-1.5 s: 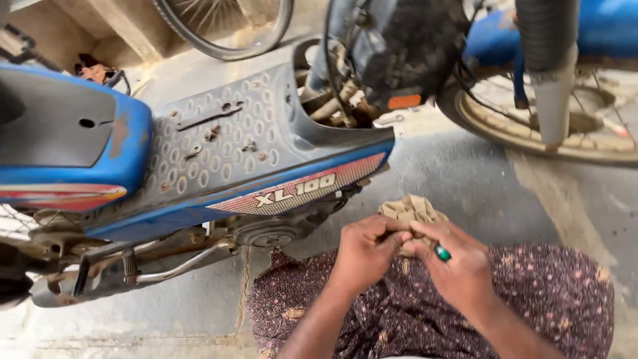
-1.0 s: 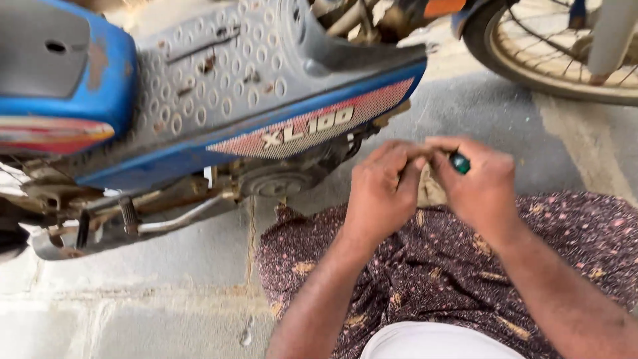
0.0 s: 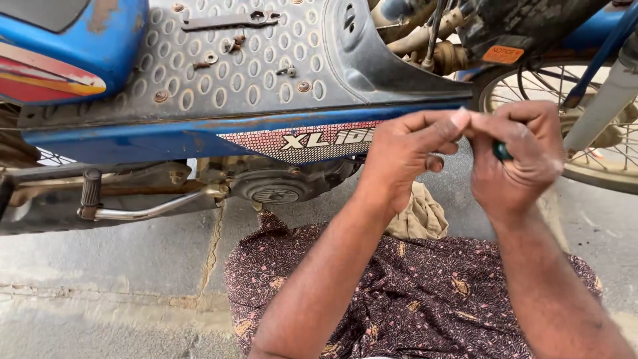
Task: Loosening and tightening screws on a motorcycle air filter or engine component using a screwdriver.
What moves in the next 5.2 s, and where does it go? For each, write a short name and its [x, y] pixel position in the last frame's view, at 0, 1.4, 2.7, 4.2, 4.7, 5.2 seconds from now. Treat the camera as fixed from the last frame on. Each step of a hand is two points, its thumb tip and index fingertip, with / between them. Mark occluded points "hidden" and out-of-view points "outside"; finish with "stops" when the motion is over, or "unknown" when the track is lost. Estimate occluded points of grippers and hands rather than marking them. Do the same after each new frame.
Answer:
green-handled screwdriver: [501, 151] [503, 230] [464, 237] [478, 148] [519, 209] [485, 207]
left hand: [456, 118]/[459, 119] [423, 156]/[440, 160] [431, 154]/[440, 160] [431, 123]/[432, 108] [409, 201]/[412, 195] [407, 205]/[405, 206]
right hand: [466, 121]/[476, 118] [529, 259]/[533, 239] [483, 260]/[466, 238] [492, 173]/[484, 151] [525, 224]/[527, 209] [490, 219]/[495, 205]

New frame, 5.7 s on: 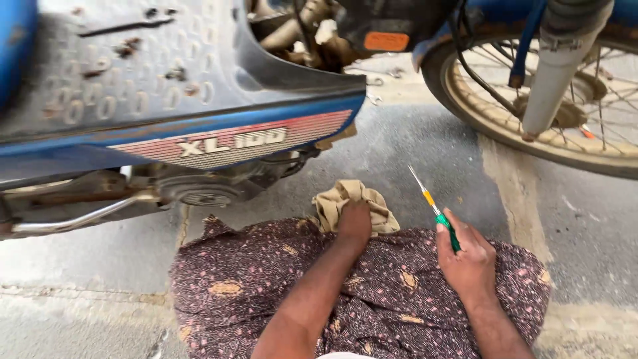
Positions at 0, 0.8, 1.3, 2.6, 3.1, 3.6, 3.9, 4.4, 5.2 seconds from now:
green-handled screwdriver: [437, 211] [377, 248] [374, 251] [375, 212] [370, 199] [366, 157] [362, 143] [361, 135] [350, 125]
small metal screw: hidden [326, 186] [321, 189] [330, 124] [323, 97] [325, 56] hidden hidden [330, 41]
left hand: [363, 212]/[363, 212] [316, 186]/[324, 183] [310, 184]/[318, 181] [314, 138]/[331, 121] [319, 111]/[327, 98] [323, 83]/[319, 59] [331, 95]/[325, 61] [335, 96]/[328, 61] [342, 135]/[369, 126]
right hand: [442, 224]/[447, 209] [387, 268]/[396, 248] [384, 269]/[392, 249] [387, 243]/[383, 213] [379, 232]/[385, 201] [375, 187]/[381, 161] [369, 172]/[374, 148] [367, 164]/[373, 142] [353, 150]/[375, 127]

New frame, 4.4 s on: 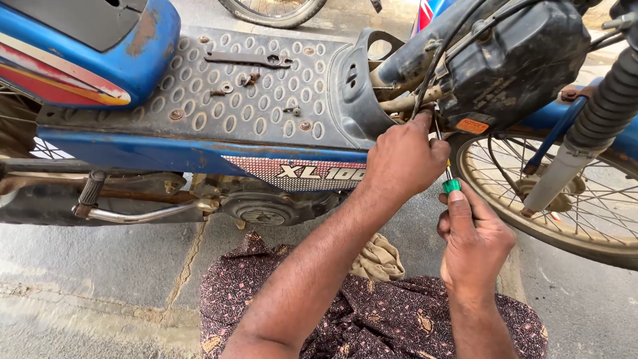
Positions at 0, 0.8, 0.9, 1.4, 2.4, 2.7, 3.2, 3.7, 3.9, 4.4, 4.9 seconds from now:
green-handled screwdriver: [449, 175] [446, 165] [445, 166] [439, 166] [447, 154] [446, 153] [452, 158] [451, 158] [449, 164] stops
left hand: [435, 143]/[424, 117] [438, 172]/[454, 169] [443, 173]/[460, 170] [457, 171]/[455, 174] [450, 167]/[463, 150] [451, 165]/[466, 159] [462, 167]/[470, 159] [456, 173]/[455, 160] [456, 171]/[462, 161] [456, 174]/[453, 157] [451, 174]/[446, 157]
right hand: [453, 196]/[456, 181] [449, 184]/[466, 170] [458, 183]/[464, 179] [430, 210]/[455, 193] [449, 196]/[478, 202] [449, 196]/[476, 202] [457, 203]/[480, 207] [447, 209]/[477, 208] [450, 207]/[478, 207] [442, 210]/[474, 211] [437, 210]/[474, 204]

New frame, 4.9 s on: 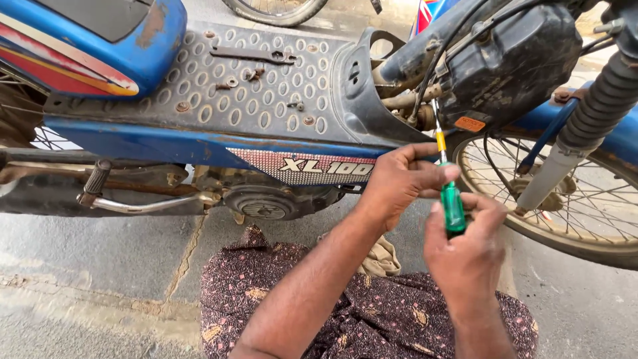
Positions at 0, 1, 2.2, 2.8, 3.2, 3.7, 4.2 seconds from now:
green-handled screwdriver: [444, 159] [436, 265] [411, 258] [424, 284] [415, 265] [492, 238] [591, 24]
left hand: [449, 168]/[444, 152] [302, 106]/[307, 91] [347, 126]/[348, 115] [391, 264]/[395, 263] [392, 279]/[397, 272] [356, 272]/[358, 268] [346, 283]/[347, 278]
right hand: [436, 202]/[471, 196] [434, 290]/[432, 283] [412, 274]/[410, 280] [415, 283]/[402, 268] [398, 277]/[388, 278] [471, 228]/[467, 221] [604, 35]/[608, 14]

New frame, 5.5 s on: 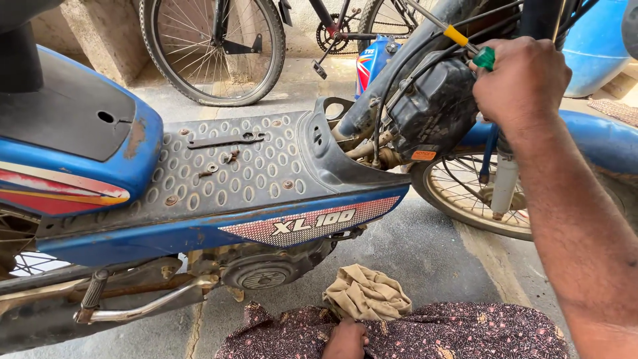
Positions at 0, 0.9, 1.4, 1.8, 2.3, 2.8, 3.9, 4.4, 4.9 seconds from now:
green-handled screwdriver: [473, 49] [476, 44] [482, 45] [503, 223] [456, 286] [461, 186] [449, 179] [446, 172] [431, 198]
small metal screw: hidden hidden hidden hidden hidden [440, 168] [434, 157] [426, 155] hidden
left hand: [363, 340]/[363, 339] [362, 342]/[363, 343] [363, 336]/[362, 337] [373, 316]/[372, 313] [444, 274]/[444, 237] [419, 158]/[400, 96] [431, 160]/[387, 100] [427, 158]/[391, 98] [427, 158]/[385, 99]
right hand: [475, 63]/[479, 57] [473, 60]/[490, 65] [480, 57]/[493, 60] [483, 218]/[478, 213] [444, 287]/[440, 277] [442, 178]/[438, 171] [433, 164]/[435, 159] [427, 158]/[430, 164] [422, 197]/[420, 202]

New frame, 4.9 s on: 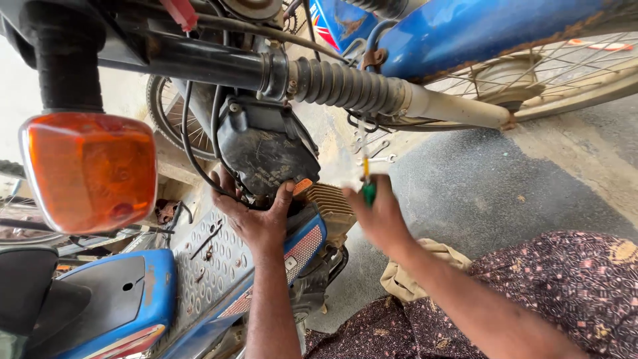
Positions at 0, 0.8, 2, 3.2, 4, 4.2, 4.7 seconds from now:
green-handled screwdriver: [367, 179] [394, 210] [366, 205] [364, 206] [352, 205] [347, 206] [353, 197]
left hand: [292, 183]/[216, 173] [373, 176]/[377, 165] [346, 178]/[347, 160] [338, 179]/[340, 167] [338, 202]/[349, 191] [343, 214]/[354, 188] [352, 213]/[357, 185]
right hand: [347, 193]/[361, 189] [399, 246]/[403, 217] [378, 248]/[367, 220] [386, 272]/[377, 236] [366, 280]/[358, 243] [366, 283]/[358, 247] [368, 281]/[361, 248]

